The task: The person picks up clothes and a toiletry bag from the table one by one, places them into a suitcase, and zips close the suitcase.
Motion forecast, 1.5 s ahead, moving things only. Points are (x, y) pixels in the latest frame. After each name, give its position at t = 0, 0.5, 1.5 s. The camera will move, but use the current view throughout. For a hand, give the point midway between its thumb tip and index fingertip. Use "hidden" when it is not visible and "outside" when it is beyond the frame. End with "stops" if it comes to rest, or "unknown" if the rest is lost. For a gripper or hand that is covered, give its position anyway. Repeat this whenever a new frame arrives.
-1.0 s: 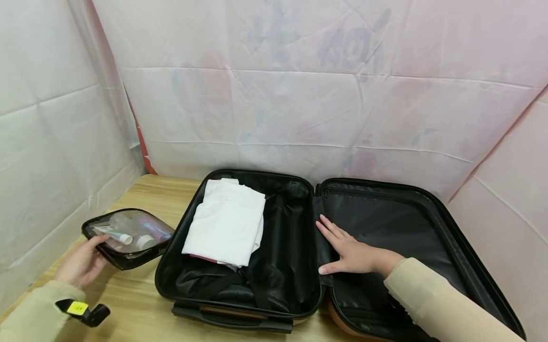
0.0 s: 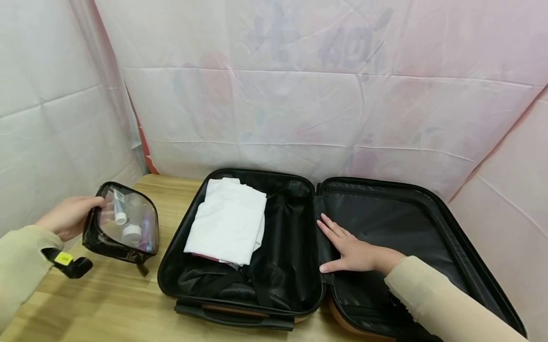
clear toiletry bag with black trim: (122, 223) (122, 212) hidden

